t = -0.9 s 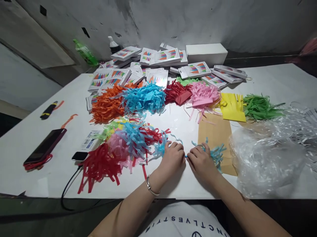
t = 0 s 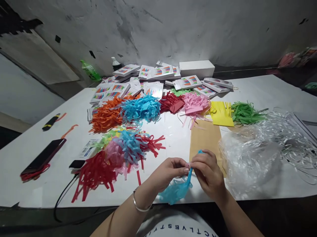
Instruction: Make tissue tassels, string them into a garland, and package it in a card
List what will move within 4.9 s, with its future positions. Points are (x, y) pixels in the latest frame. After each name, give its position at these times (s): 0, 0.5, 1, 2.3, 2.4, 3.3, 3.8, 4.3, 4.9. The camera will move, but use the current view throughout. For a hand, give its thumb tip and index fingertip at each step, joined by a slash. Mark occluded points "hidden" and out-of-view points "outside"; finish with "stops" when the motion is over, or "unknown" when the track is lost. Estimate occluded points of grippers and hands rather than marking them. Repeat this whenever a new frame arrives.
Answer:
blue tissue tassel: (182, 183) (185, 184) (198, 182) (210, 192) (210, 192) (200, 173) (187, 177) (175, 179) (173, 180)
clear plastic bag: (249, 160) (249, 160) (249, 160) (252, 164) (255, 164) (246, 156) stops
left hand: (192, 171)/(190, 170) (189, 172)/(191, 173) (214, 174)/(206, 174) (231, 152)/(235, 153) (232, 151)/(237, 151) (197, 153)/(196, 151) (179, 160)/(181, 160) (168, 161)/(171, 164) (168, 164)/(170, 166)
right hand: (197, 166)/(191, 166) (204, 172)/(195, 172) (213, 177)/(211, 172) (238, 194)/(233, 193) (240, 193)/(234, 191) (215, 162)/(210, 161) (192, 168)/(187, 166) (174, 169)/(170, 170) (172, 169)/(170, 175)

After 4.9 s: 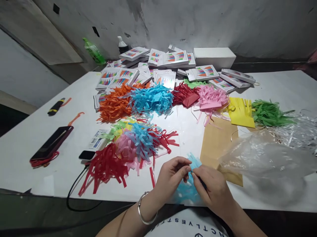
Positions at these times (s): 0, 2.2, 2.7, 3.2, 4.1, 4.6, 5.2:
blue tissue tassel: (190, 180) (139, 156) stops
stack of orange fringed tissue: (115, 104) (118, 99) (106, 95) (93, 81) (190, 173) (186, 174) (186, 175)
left hand: (191, 167)/(191, 168) (130, 110)/(128, 106) (92, 63)/(95, 67) (68, 34)/(79, 51) (182, 145)/(181, 143) (180, 146)/(180, 145) (182, 148)/(182, 147)

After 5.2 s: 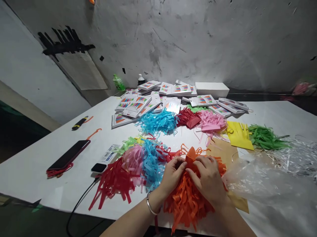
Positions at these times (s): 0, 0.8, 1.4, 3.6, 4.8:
stack of orange fringed tissue: (191, 186) (194, 189) (193, 188) (120, 113) (134, 125)
left hand: (187, 163)/(186, 164) (190, 164)/(191, 159) (189, 159)/(193, 157) (121, 112)/(122, 110) (212, 169)/(209, 170)
right hand: (191, 166)/(192, 165) (198, 156)/(195, 158) (204, 158)/(201, 159) unknown

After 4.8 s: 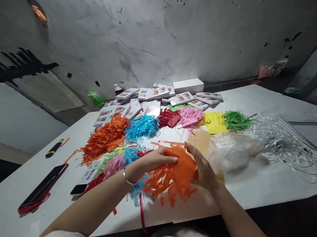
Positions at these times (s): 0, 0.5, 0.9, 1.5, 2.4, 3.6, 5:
orange tissue tassel: (172, 172) (175, 171) (183, 171) (201, 153) (181, 177) (187, 177) (184, 179)
sheet of gold stickers: (203, 148) (211, 155) stops
left hand: (178, 161)/(179, 163) (183, 159)/(180, 162) (183, 158)/(189, 162) (183, 176)/(188, 173) (163, 188)/(168, 177) (182, 194)/(186, 186) (182, 174)/(182, 168)
right hand: (188, 167)/(188, 148) (214, 149)/(210, 142) (196, 163)/(189, 150) (222, 145)/(215, 134) (192, 192)/(195, 173) (199, 189)/(194, 186) (189, 175)/(187, 178)

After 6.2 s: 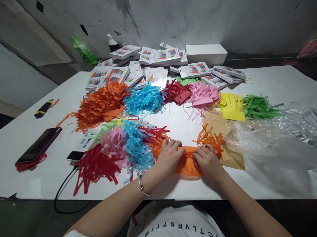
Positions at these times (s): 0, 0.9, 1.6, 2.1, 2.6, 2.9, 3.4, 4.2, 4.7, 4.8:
orange tissue tassel: (189, 161) (189, 158) (190, 158) (189, 157) (189, 159) (189, 158) (189, 157) (254, 140) (298, 181) (253, 180)
orange fringed tissue sheet: hidden hidden hidden hidden hidden hidden hidden (192, 151) (185, 141) (185, 141)
left hand: (181, 155)/(182, 153) (185, 155)/(183, 157) (180, 152)/(177, 155) (185, 154)/(184, 156) (181, 158)/(183, 161) (181, 156)/(180, 159) (186, 156)/(183, 158) (184, 159)/(185, 151) (173, 150)/(176, 149) (182, 147)/(185, 147)
right hand: (194, 156)/(194, 160) (194, 157)/(192, 160) (200, 151)/(200, 153) (192, 155)/(192, 159) (199, 158)/(196, 162) (197, 154)/(198, 159) (193, 158)/(193, 162) (288, 139)/(279, 139) (310, 171)/(306, 163) (286, 170)/(279, 166)

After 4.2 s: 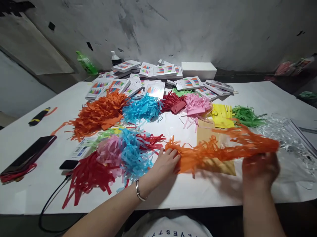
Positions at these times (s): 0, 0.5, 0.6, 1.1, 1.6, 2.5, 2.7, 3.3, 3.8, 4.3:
orange tissue tassel: (240, 146) (274, 180) (239, 182) (219, 183) (224, 171) (243, 198) (243, 194) (257, 196) (230, 189) (208, 190)
orange fringed tissue sheet: (187, 159) (180, 149) stops
clear plastic bag: (282, 158) (282, 158) (282, 158) (282, 158) (282, 158) (262, 162) (260, 163) (258, 169) stops
left hand: (179, 167)/(180, 159) (168, 157)/(172, 156) (177, 153)/(180, 154) (238, 176)/(226, 178) (234, 171)/(231, 172) (232, 151)/(233, 153) (236, 152)/(237, 155) (249, 166)/(245, 163) (225, 176)/(220, 171) (203, 182)/(205, 182)
right hand: (266, 145)/(260, 145) (283, 171)/(278, 164) (264, 172)/(258, 168) (236, 176)/(235, 172) (231, 172)/(229, 165) (248, 182)/(243, 185) (253, 186)/(244, 181) (266, 186)/(258, 179) (231, 179)/(226, 181) (210, 184)/(208, 191)

